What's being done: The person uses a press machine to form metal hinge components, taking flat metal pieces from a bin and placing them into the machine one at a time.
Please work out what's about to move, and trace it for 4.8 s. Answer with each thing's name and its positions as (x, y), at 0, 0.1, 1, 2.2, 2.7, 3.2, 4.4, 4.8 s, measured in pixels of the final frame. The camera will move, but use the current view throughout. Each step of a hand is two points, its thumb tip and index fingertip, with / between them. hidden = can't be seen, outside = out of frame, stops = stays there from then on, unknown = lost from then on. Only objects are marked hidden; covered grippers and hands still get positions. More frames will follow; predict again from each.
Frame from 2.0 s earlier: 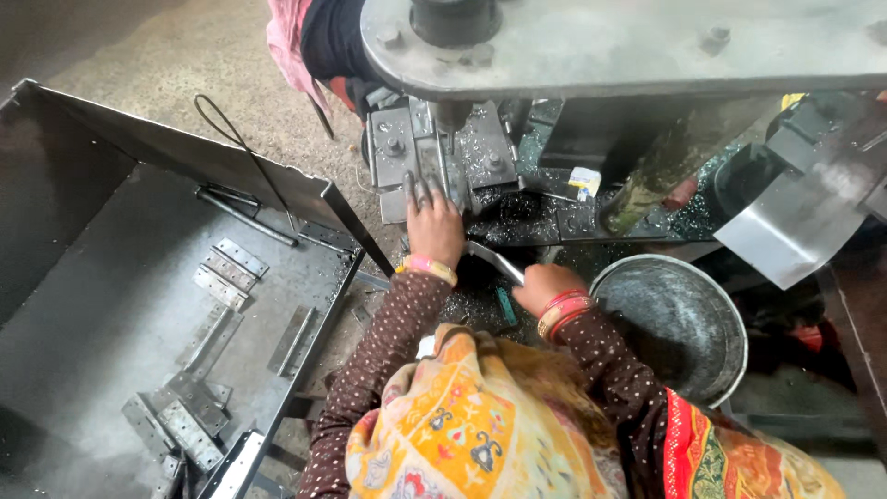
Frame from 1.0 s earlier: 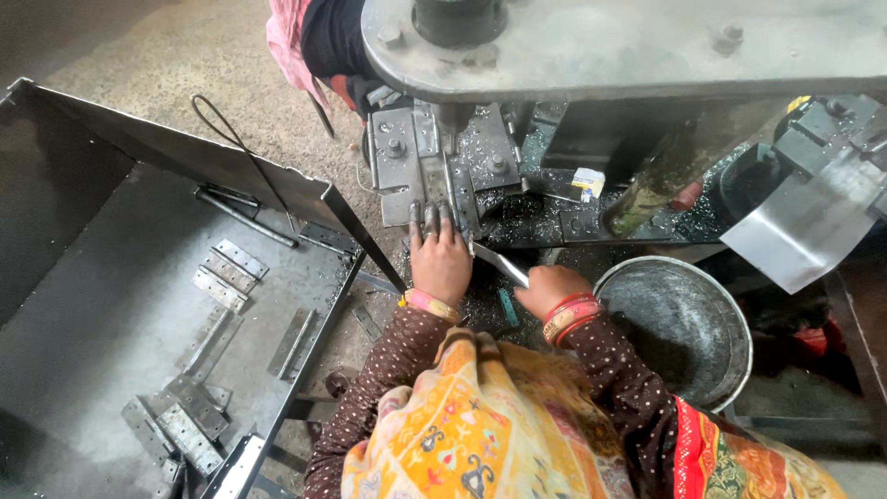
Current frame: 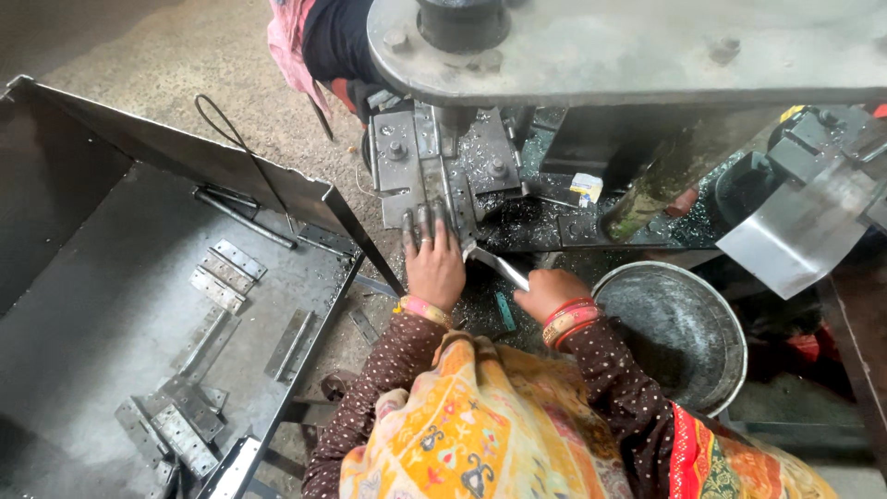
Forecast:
steel hinge with holes: (446, 198) (444, 198) (440, 187) (442, 165) (440, 160) (439, 146) (470, 201) (405, 196)
left hand: (451, 245)/(445, 219) (456, 245)/(449, 222) (450, 223)/(444, 214) (447, 203)/(442, 194) (447, 198)/(438, 184) (446, 191)/(443, 181) (452, 224)/(449, 221) (447, 196)/(448, 185)
right hand: (518, 294)/(534, 291) (519, 294)/(534, 292) (516, 295)/(532, 292) (524, 306)/(535, 305) (517, 298)/(530, 301) (522, 317)/(537, 318) (514, 299)/(539, 302) (514, 299)/(536, 302)

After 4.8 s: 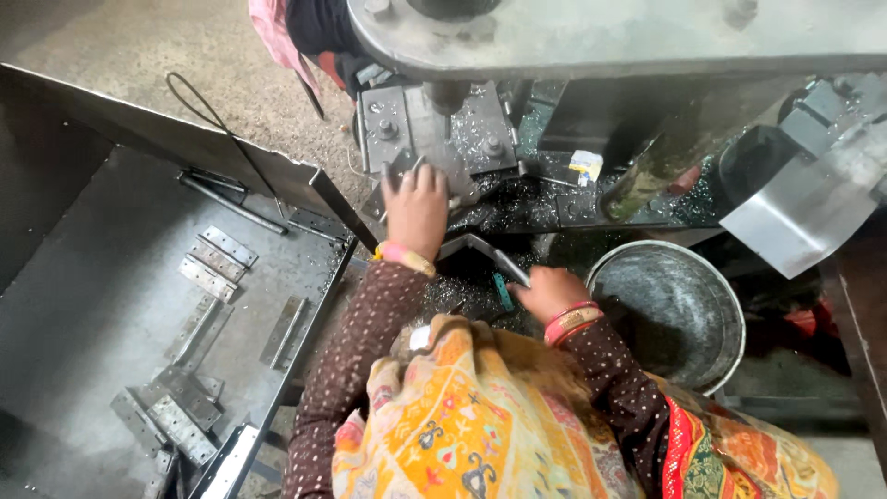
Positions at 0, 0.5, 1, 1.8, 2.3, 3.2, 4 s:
steel hinge with holes: (394, 183) (418, 186) (440, 164) (441, 161) (427, 138) (435, 119) hidden
left hand: (438, 182)/(439, 170) (446, 229)/(425, 193) (453, 204)/(435, 174) (443, 209)/(436, 186) (436, 190)/(428, 170) (441, 166)/(437, 158) (432, 208)/(429, 199)
right hand: (510, 287)/(533, 289) (509, 289)/(531, 292) (514, 295)/(533, 298) (513, 294)/(531, 302) (513, 297)/(530, 296) (520, 296)/(536, 299) (534, 305)/(547, 303)

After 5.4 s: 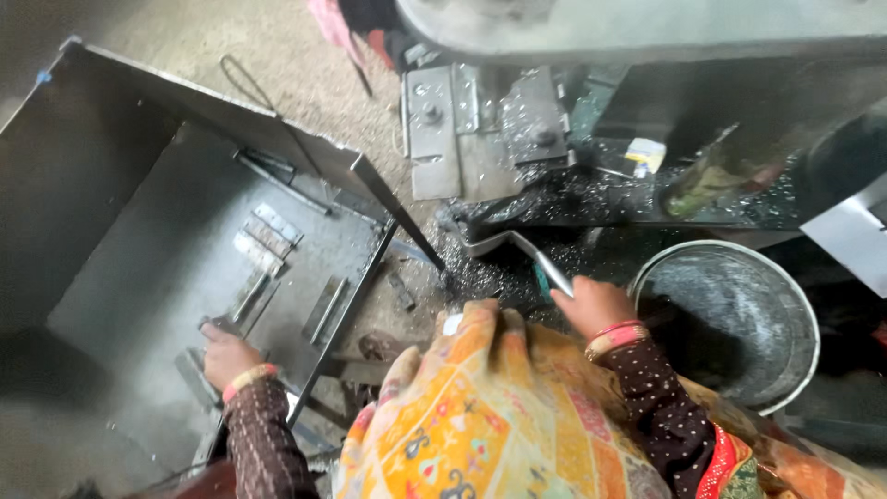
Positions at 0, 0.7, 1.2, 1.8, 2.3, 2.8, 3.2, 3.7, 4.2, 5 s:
steel hinge with holes: (219, 337) (476, 171) (500, 150) (496, 144) (490, 124) (491, 133) (489, 134) (490, 133) (485, 114) (485, 102)
left hand: (232, 333)/(210, 326) (492, 206)/(459, 164) (508, 188)/(488, 149) (498, 200)/(484, 165) (492, 163)/(482, 148) (492, 172)/(483, 155) (490, 172)/(481, 153) (490, 175)/(480, 158) (490, 164)/(482, 152) (483, 140)/(480, 122)

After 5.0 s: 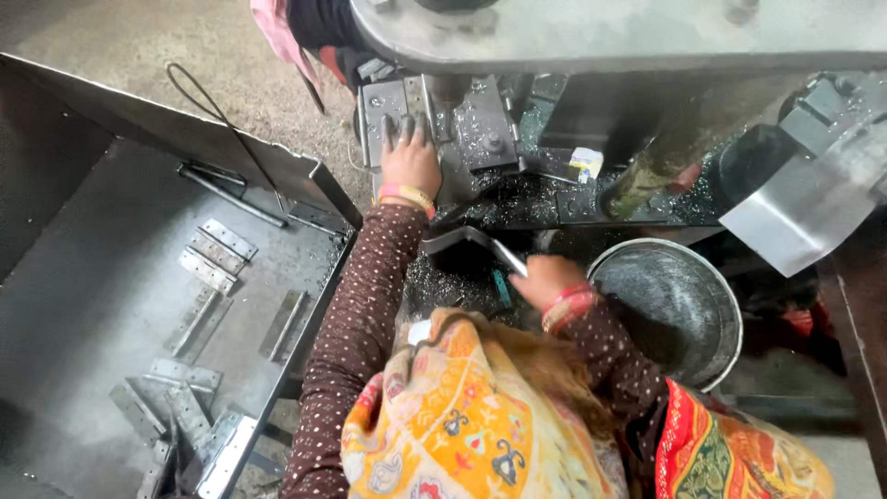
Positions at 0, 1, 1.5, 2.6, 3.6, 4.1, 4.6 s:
steel hinge with holes: (424, 111) (430, 191) (411, 141) (434, 144) (425, 105) (294, 270) (182, 410)
left hand: (431, 147)/(427, 130) (422, 188)/(419, 187) (416, 162)/(378, 145) (441, 180)/(433, 162) (440, 161)/(434, 142) (439, 165)/(438, 155) (210, 405)/(171, 424)
right hand: (515, 277)/(532, 277) (511, 281)/(532, 283) (513, 278)/(533, 280) (516, 269)/(534, 269) (521, 287)/(535, 284) (534, 292)/(549, 292) (534, 287)/(560, 283)

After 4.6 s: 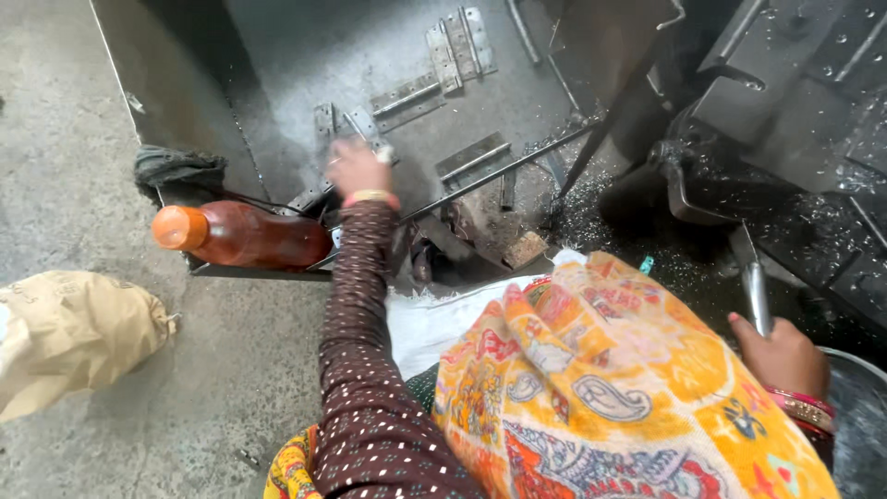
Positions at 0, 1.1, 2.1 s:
bent metal press lever: (741, 243) (767, 239) (779, 250)
steel hinge with holes: (367, 134) (408, 112) (408, 112)
left hand: (382, 149)/(349, 137) (380, 171)/(377, 160) (427, 152)/(426, 125)
right hand: (733, 318)/(757, 338) (755, 312)/(776, 342) (764, 315)/(783, 338)

